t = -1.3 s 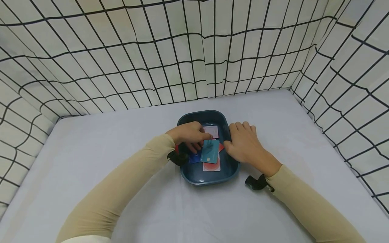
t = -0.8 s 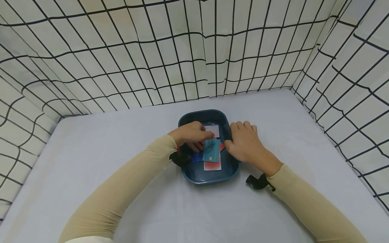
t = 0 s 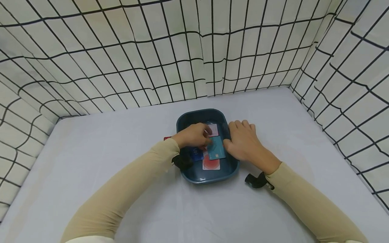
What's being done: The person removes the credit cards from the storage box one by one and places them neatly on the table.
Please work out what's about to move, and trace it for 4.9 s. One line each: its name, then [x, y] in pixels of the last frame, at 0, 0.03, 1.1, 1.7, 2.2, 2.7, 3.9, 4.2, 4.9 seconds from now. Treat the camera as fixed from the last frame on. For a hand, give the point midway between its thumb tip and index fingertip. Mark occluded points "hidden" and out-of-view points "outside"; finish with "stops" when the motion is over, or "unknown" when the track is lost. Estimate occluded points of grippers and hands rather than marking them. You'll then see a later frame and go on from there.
teal VIP card: [216, 148] [216, 148] [218, 152] [219, 151] [220, 153] [221, 156] stops
left hand: [205, 138] [205, 139] [208, 147] [210, 145] [208, 134] [206, 134] [210, 145] stops

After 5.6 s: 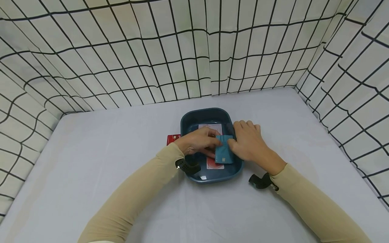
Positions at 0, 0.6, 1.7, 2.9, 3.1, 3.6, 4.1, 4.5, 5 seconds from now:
teal VIP card: [224, 149] [222, 145] [216, 136] [194, 131] [191, 131] [179, 133] [167, 132] [160, 135] [160, 138]
left hand: [216, 144] [215, 138] [204, 130] [181, 127] [177, 127] [166, 128] [154, 130] [148, 133] [147, 134]

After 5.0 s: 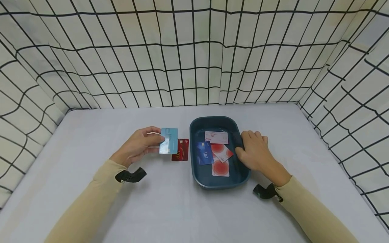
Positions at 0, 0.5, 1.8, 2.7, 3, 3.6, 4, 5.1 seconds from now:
teal VIP card: [169, 141] [168, 142] [165, 145] [165, 148] stops

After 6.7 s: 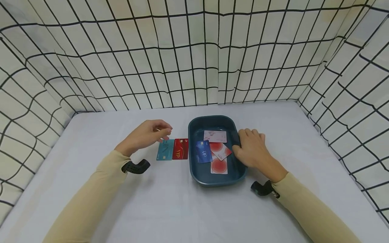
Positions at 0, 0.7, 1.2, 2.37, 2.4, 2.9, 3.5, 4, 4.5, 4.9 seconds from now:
left hand: [165, 130] [182, 126] [191, 125] [205, 134] [205, 134] [203, 140] [206, 147] stops

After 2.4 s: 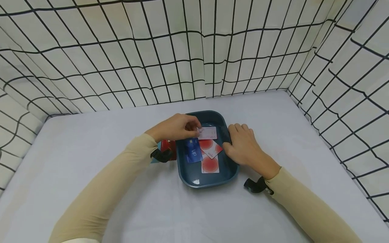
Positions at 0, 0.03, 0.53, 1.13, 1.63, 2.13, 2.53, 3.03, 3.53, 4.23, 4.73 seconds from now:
dark blue VIP card: [193, 151] [193, 151] [193, 151] [193, 151] [193, 151] [196, 152] [196, 153] [196, 153] [197, 152] [197, 151] [200, 147]
left hand: [192, 132] [192, 132] [191, 139] [194, 146] [195, 148] [196, 148] [196, 148] [196, 148] [197, 148] [195, 146] [194, 142]

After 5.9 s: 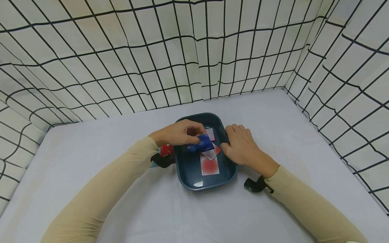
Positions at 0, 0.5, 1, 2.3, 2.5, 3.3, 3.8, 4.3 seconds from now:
dark blue VIP card: [201, 144] [202, 144] [199, 141] [187, 136] [184, 136] [171, 139] [159, 140] [148, 144]
left hand: [196, 140] [193, 137] [189, 134] [175, 128] [171, 129] [156, 132] [145, 134] [134, 138]

